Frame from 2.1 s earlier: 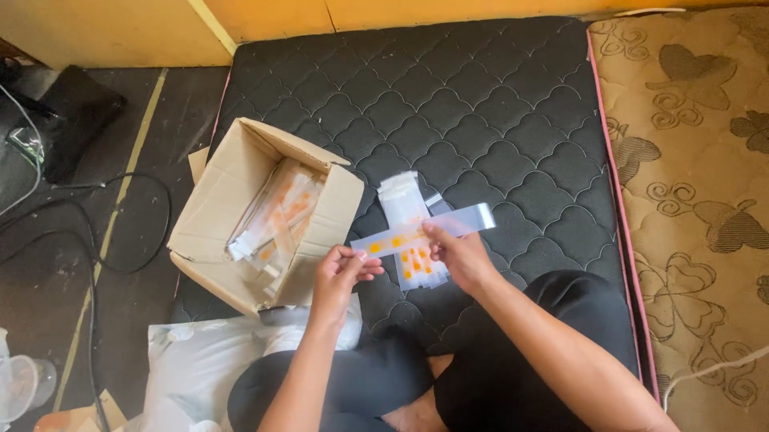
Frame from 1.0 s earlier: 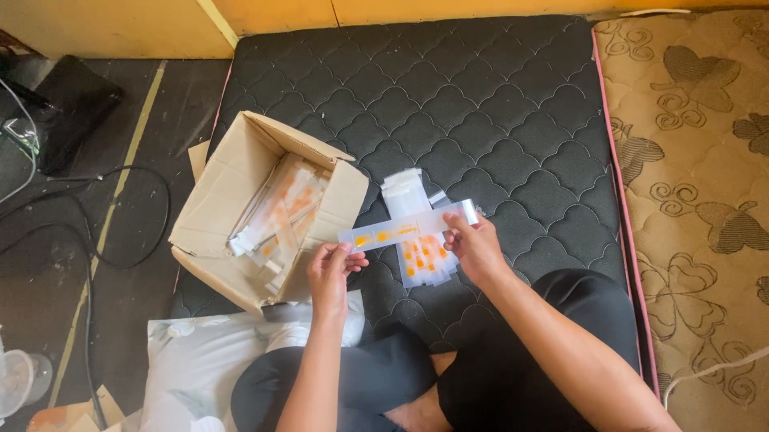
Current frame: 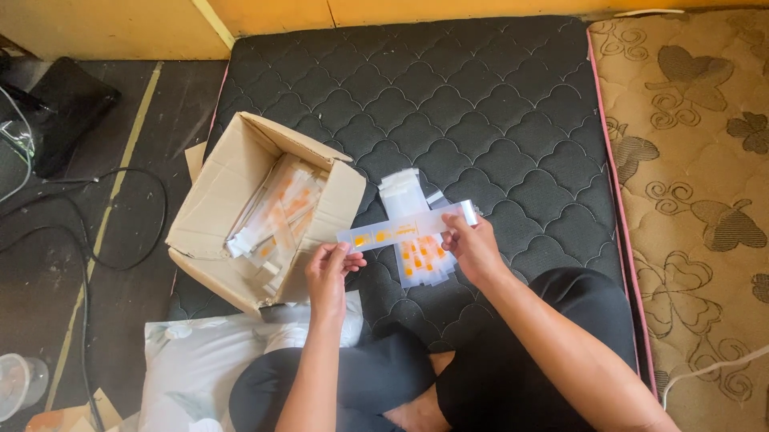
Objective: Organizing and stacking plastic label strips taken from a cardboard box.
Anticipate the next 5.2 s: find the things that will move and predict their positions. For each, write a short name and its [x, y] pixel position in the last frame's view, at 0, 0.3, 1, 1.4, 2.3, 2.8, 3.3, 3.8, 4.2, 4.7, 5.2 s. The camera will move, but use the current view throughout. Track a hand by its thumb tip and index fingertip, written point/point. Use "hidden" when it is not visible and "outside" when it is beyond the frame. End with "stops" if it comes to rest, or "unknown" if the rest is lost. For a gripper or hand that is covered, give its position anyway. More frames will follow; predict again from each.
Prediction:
translucent label strip with orange print: [406, 228] [421, 223] [417, 276] [397, 240] [379, 242] [379, 242] [376, 246] [415, 256] [418, 245] [396, 259] [375, 257]
left hand: [347, 245]/[350, 248] [376, 260]/[373, 261] [396, 251]/[397, 252] [371, 211]/[371, 208] [359, 208]/[359, 204] [361, 208]/[361, 205] [357, 213]/[357, 209] [398, 244]/[395, 244] [394, 248]/[403, 239] [376, 226]/[376, 228] [355, 210]/[355, 208]
right hand: [444, 219]/[447, 217] [448, 211]/[451, 206] [403, 256]/[405, 243] [412, 271]/[410, 267] [394, 303]/[393, 295] [397, 303]/[394, 297] [392, 308]/[392, 304] [421, 264]/[414, 264] [445, 234]/[414, 235] [417, 252]/[395, 255] [394, 283]/[387, 309]

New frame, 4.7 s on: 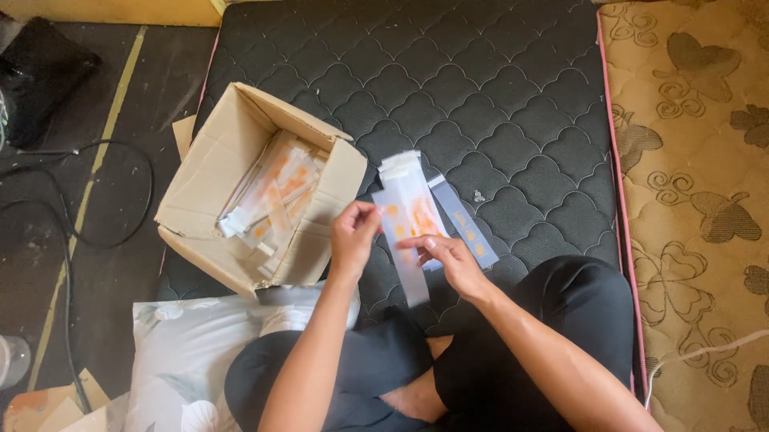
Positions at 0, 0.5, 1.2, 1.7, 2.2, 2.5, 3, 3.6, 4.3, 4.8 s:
translucent label strip with orange print: [401, 246] [380, 243] [380, 244] [377, 232] [444, 205] [478, 237] [422, 222] [420, 218] [420, 217] [438, 222]
left hand: [381, 211]/[380, 213] [359, 194]/[358, 192] [360, 195]/[359, 193] [345, 194]/[346, 192] [396, 223]/[388, 220] [422, 244]/[418, 244] [359, 231]/[355, 236] [354, 225]/[357, 225] [350, 226]/[352, 221] [380, 246]/[381, 248]
right hand: [425, 239]/[401, 241] [400, 271]/[392, 296] [399, 273]/[392, 299] [402, 271]/[403, 272] [463, 212]/[462, 219] [424, 234]/[428, 248] [451, 217]/[452, 222] [458, 211]/[461, 214] [457, 211]/[461, 213] [470, 208]/[469, 205]

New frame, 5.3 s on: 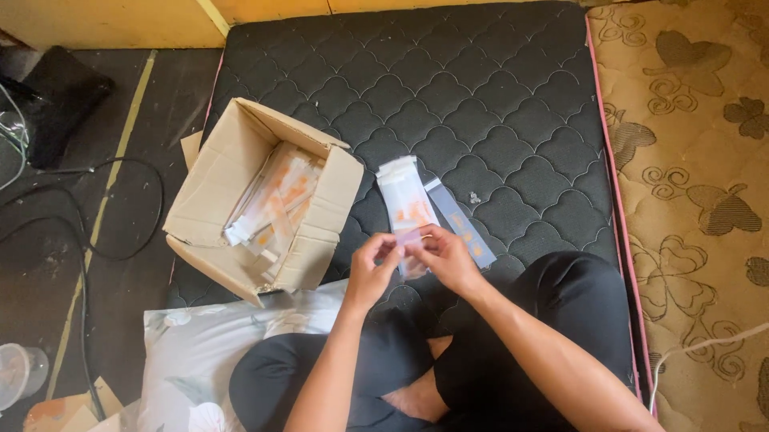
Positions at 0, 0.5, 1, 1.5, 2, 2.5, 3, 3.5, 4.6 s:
translucent label strip with orange print: [411, 248] [391, 271] [373, 263] [374, 265] [374, 265] [368, 241] [460, 224] [399, 225] [390, 224]
left hand: [401, 250]/[402, 241] [367, 227]/[367, 226] [350, 220]/[349, 218] [352, 220]/[353, 221] [350, 221]/[353, 222] [330, 218]/[328, 218] [419, 250]/[414, 245] [361, 237]/[354, 235] [351, 235]/[344, 231]
right hand: [407, 251]/[410, 236] [396, 273]/[396, 263] [391, 308]/[389, 301] [395, 312]/[390, 305] [395, 312]/[389, 303] [409, 266]/[405, 259] [415, 244]/[419, 247] [440, 219]/[442, 217] [446, 214]/[448, 212]

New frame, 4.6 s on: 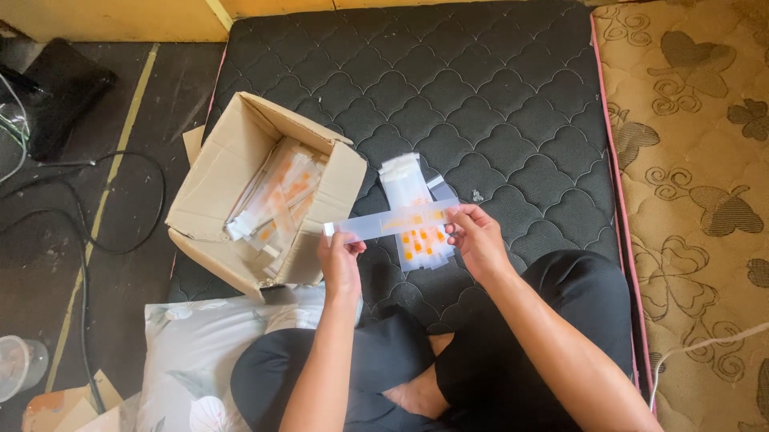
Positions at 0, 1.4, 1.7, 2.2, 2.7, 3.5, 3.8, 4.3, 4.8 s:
translucent label strip with orange print: [393, 222] [435, 256] [420, 258] [392, 264] [379, 261] [380, 261] [381, 261] [381, 262] [413, 243]
left hand: [353, 233]/[347, 229] [411, 262]/[411, 247] [407, 246]/[402, 245] [363, 212]/[363, 209] [352, 207]/[352, 204] [352, 206]/[351, 203] [350, 206]/[349, 203] [350, 208]/[351, 206] [390, 240]/[385, 229]
right hand: [449, 213]/[451, 211] [433, 223]/[435, 216] [411, 247]/[412, 234] [399, 279]/[400, 266] [395, 309]/[394, 301] [396, 311]/[395, 305] [395, 311]/[395, 305] [396, 308]/[396, 305] [421, 243]/[423, 239]

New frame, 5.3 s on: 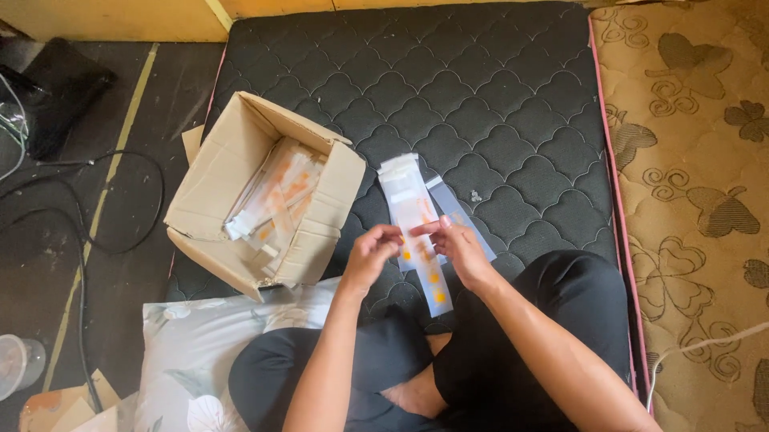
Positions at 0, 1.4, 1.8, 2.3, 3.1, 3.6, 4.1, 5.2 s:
translucent label strip with orange print: [423, 254] [372, 242] [381, 237] [381, 233] [399, 215] [402, 223] [403, 216] hidden
left hand: [397, 244]/[403, 232] [355, 209]/[354, 208] [366, 203]/[365, 202] [363, 202]/[363, 200] [384, 192]/[384, 189] [395, 199]/[389, 195] [353, 191]/[355, 187] [271, 238]/[277, 236]
right hand: [444, 216]/[415, 230] [393, 283]/[393, 301] [396, 269]/[400, 292] [398, 265]/[402, 288] [412, 256]/[419, 259] [418, 262]/[430, 258] [406, 251]/[407, 244] [287, 224]/[291, 218]

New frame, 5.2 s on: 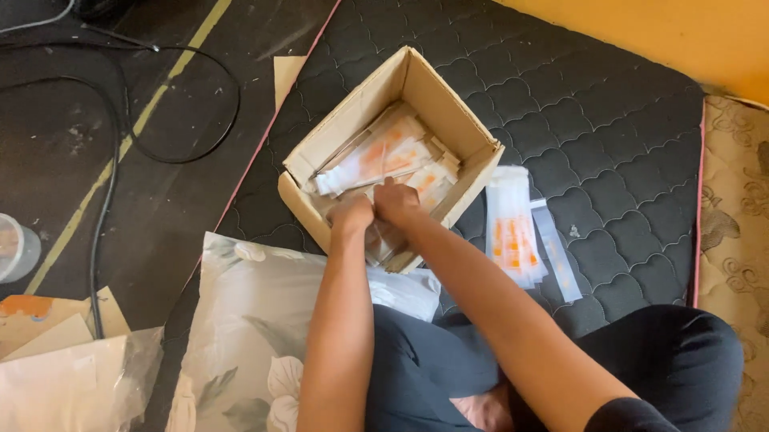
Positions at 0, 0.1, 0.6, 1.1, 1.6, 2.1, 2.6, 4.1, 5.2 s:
translucent label strip with orange print: hidden [378, 222] [437, 146] [597, 241] [624, 259] [603, 249] [599, 246] [592, 245] [608, 279]
left hand: [362, 208]/[362, 208] [364, 205]/[364, 206] [415, 168]/[415, 163] [561, 237]/[552, 218] [578, 247]/[568, 225] [541, 237]/[536, 233] [536, 229]/[533, 225] [527, 228]/[527, 224] [604, 282]/[601, 267]
right hand: [380, 200]/[382, 194] [381, 197]/[382, 199] [442, 143]/[479, 131] [571, 237]/[572, 227] [659, 264]/[656, 265] [662, 258]/[660, 255] [654, 257]/[654, 255] [657, 256]/[657, 253] [599, 273]/[598, 259]

